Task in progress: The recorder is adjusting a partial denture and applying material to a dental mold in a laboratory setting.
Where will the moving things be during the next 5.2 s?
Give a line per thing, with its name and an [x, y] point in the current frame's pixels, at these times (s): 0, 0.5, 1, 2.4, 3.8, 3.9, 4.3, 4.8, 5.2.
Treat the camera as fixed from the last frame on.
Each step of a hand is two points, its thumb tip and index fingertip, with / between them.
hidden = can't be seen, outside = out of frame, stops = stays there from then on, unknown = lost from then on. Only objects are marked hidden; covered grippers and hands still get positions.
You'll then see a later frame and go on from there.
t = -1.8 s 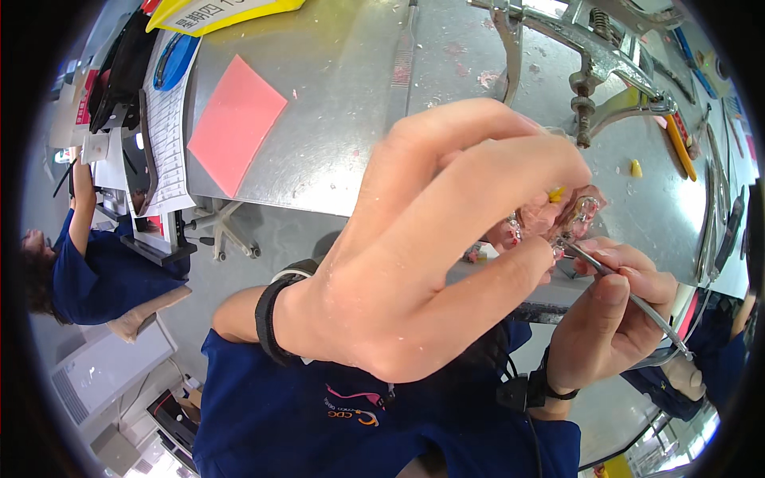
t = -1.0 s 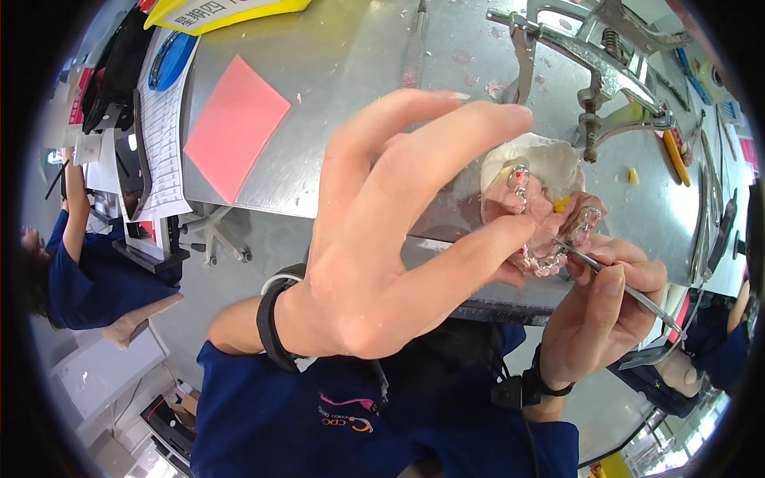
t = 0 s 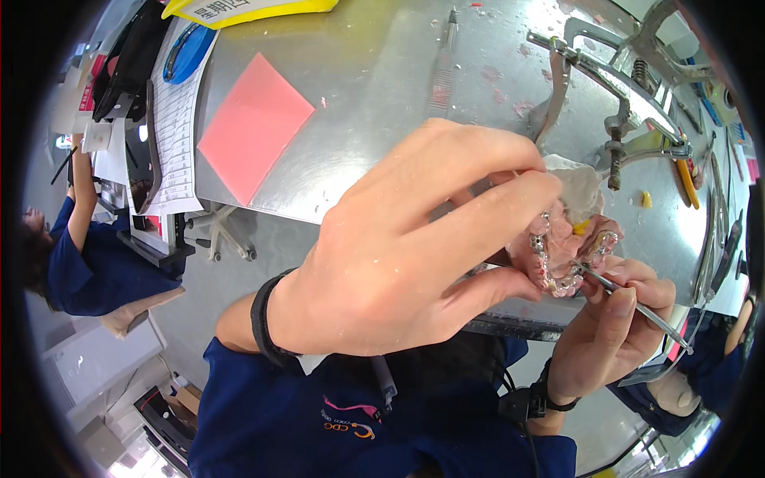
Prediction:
metal articulator with pink dental casts: [577, 189] [573, 189] [578, 171] [587, 171] [584, 168] [583, 169] [581, 174] [580, 175] [570, 174]
metal partial denture framework: [570, 263] [612, 233] stops
slim metal wax carving tool: [637, 306] [627, 335] [614, 364] [667, 331] [703, 269] [701, 268] [693, 268] [687, 264] [676, 264]
left hand: [484, 253]/[524, 179] [499, 144]/[487, 31] [516, 66]/[497, 23] [607, 7]/[577, 36] [594, 10]/[566, 41] [601, 16]/[570, 45] [602, 21]/[571, 47] [627, 24]/[595, 49] [624, 17]/[573, 25]
right hand: [629, 296]/[633, 286] [597, 345]/[659, 262] [614, 283]/[658, 223] [552, 360]/[663, 200] [492, 355]/[660, 226] [490, 344]/[660, 232] [490, 343]/[647, 244] [495, 342]/[661, 232] [511, 316]/[659, 223]

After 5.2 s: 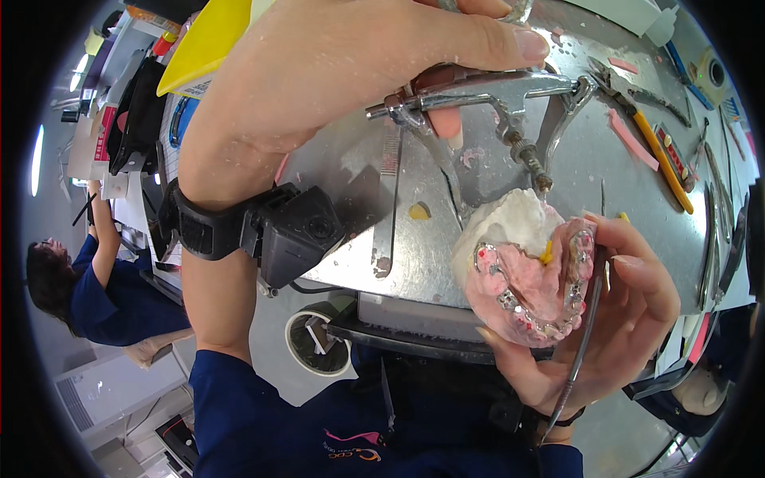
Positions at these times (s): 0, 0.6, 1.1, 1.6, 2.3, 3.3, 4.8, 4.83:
metal articulator with pink dental casts: [520, 217] [518, 211] [516, 256] [534, 220] [541, 223] [561, 221] stops
metal partial denture framework: [540, 299] [540, 299] [540, 299] [532, 285] [534, 287] [550, 323] [497, 397] [497, 397]
slim metal wax carving tool: [592, 320] [645, 333] [590, 352] [599, 347] [643, 344] [705, 266] hidden hidden
steel pliers: [710, 239] [710, 239] [710, 239] [710, 239] [710, 239] [710, 239] [551, 387] [549, 387]
left hand: [559, 31]/[513, 56] [463, 87]/[440, 59] [409, 309]/[422, 259] [485, 336]/[507, 289] [485, 318]/[505, 290] [481, 344]/[492, 352] [488, 406]/[533, 354] [487, 406]/[534, 355]
right hand: [476, 351]/[624, 252] [645, 324]/[676, 286] [603, 343]/[624, 322] [589, 331]/[613, 320] [653, 328]/[650, 305] [712, 261]/[725, 247] [551, 399]/[550, 376] [551, 400]/[549, 375]

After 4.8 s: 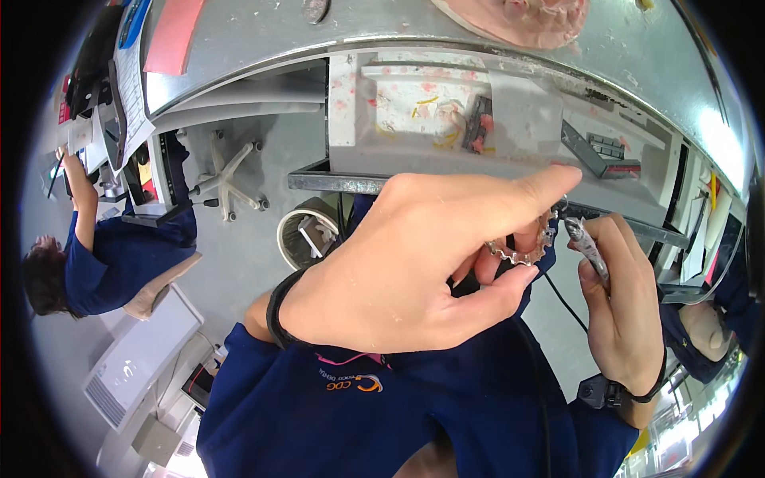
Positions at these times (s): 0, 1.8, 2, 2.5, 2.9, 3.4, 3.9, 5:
metal partial denture framework: [526, 249] [538, 231] [547, 235] [572, 247] [572, 235] [568, 216] [564, 205] [524, 214]
steel pliers: [588, 251] [580, 251] [589, 257] [598, 256] [595, 252] [588, 243] [582, 236] [603, 243]
left hand: [511, 269]/[574, 176] [526, 247]/[587, 183] [539, 238]/[587, 203] [528, 235]/[574, 214] [545, 233]/[574, 205] [534, 223]/[560, 190] [536, 214]/[563, 187] [550, 224]/[567, 177]
right hand: [586, 276]/[584, 238] [570, 274]/[579, 254] [583, 269]/[590, 245] [604, 265]/[611, 228] [592, 267]/[601, 234] [591, 260]/[599, 237] [573, 256]/[583, 233] [576, 266]/[586, 257]

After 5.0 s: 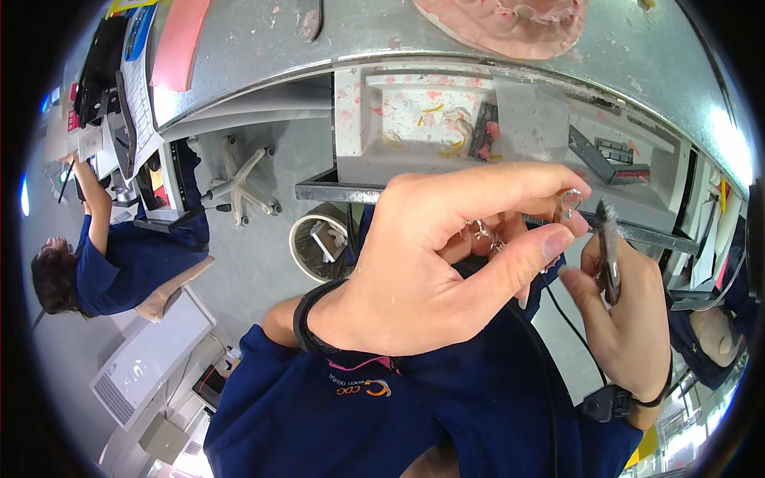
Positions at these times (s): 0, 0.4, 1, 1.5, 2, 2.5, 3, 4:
metal partial denture framework: [526, 227] [564, 226] [570, 231] [565, 232] [561, 233] [557, 234] [543, 221] [508, 152]
steel pliers: [608, 253] [593, 258] [592, 256] [589, 250] [585, 250] [581, 252] [624, 265] hidden
left hand: [552, 236]/[570, 188] [546, 240]/[576, 194] [540, 240]/[579, 198] [550, 241]/[579, 190] [551, 240]/[572, 200] [552, 241]/[563, 211] [546, 234]/[568, 194] [542, 198]/[498, 53]
right hand: [582, 275]/[592, 266] [590, 284]/[590, 249] [593, 282]/[596, 251] [591, 278]/[597, 244] [584, 272]/[590, 239] [567, 260]/[582, 242] [618, 269]/[634, 260] [592, 132]/[604, 90]

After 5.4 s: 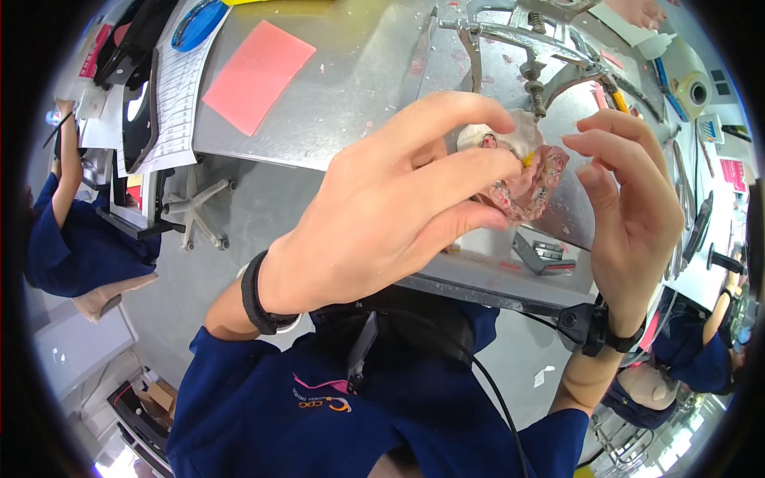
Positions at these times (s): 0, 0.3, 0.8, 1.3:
left hand: [487, 216]/[508, 179] [503, 232]/[523, 199] [494, 225]/[521, 174] [480, 225]/[509, 161]
right hand: [573, 169]/[577, 148] [524, 232]/[546, 179] [528, 235]/[571, 155] [517, 230]/[554, 171]

